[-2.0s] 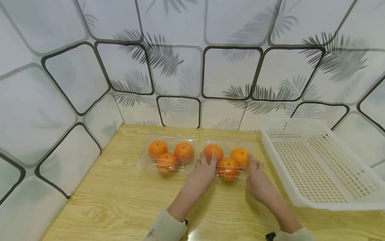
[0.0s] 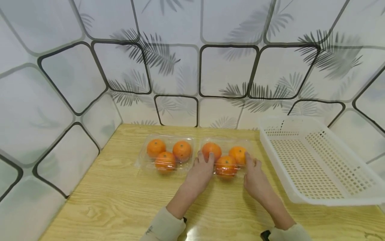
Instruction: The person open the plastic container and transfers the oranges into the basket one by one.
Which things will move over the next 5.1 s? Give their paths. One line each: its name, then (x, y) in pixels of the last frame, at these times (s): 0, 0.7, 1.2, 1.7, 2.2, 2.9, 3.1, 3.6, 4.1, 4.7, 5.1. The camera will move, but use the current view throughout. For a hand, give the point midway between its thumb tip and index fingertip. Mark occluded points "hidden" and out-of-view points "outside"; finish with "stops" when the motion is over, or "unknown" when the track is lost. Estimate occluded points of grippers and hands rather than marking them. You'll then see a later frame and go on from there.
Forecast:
clear plastic clamshell container: (225, 157) (225, 157) (226, 157) (227, 157) (227, 156) (228, 155) (228, 155) (229, 155) (228, 153) (229, 149) (228, 148)
right hand: (247, 163) (247, 163) (248, 162) (250, 159) (251, 155) (254, 146) (255, 145) (255, 138) (258, 128) (255, 125) (251, 126)

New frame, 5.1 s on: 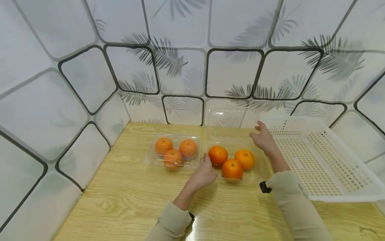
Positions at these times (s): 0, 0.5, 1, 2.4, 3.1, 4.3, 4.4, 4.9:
clear plastic clamshell container: (232, 147) (231, 147) (231, 152) (232, 155) stops
right hand: (255, 126) (253, 127) (251, 129) (245, 136) (241, 131) (246, 154) (249, 155) (249, 156)

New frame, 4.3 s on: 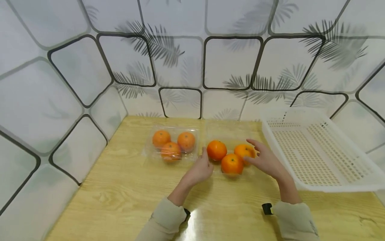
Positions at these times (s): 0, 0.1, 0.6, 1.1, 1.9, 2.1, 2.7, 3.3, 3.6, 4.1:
orange: (244, 154) (244, 154) (244, 154) (244, 154) (245, 154) (244, 154) (244, 153) (245, 149) (246, 148) (248, 145)
right hand: (245, 147) (248, 147) (248, 149) (244, 153) (241, 156) (240, 156) (240, 155) (244, 150) (245, 148) (243, 145)

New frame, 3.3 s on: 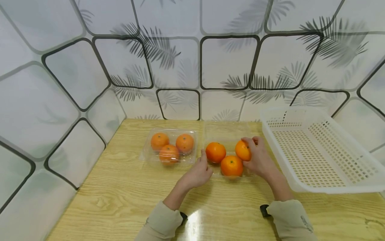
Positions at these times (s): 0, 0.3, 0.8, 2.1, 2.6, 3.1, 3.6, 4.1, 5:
orange: (244, 150) (245, 149) (247, 145) (245, 143) (246, 143) (257, 132) (268, 115) (282, 113) (281, 128)
right hand: (243, 151) (244, 149) (242, 146) (237, 143) (235, 146) (247, 132) (262, 115) (277, 112) (276, 127)

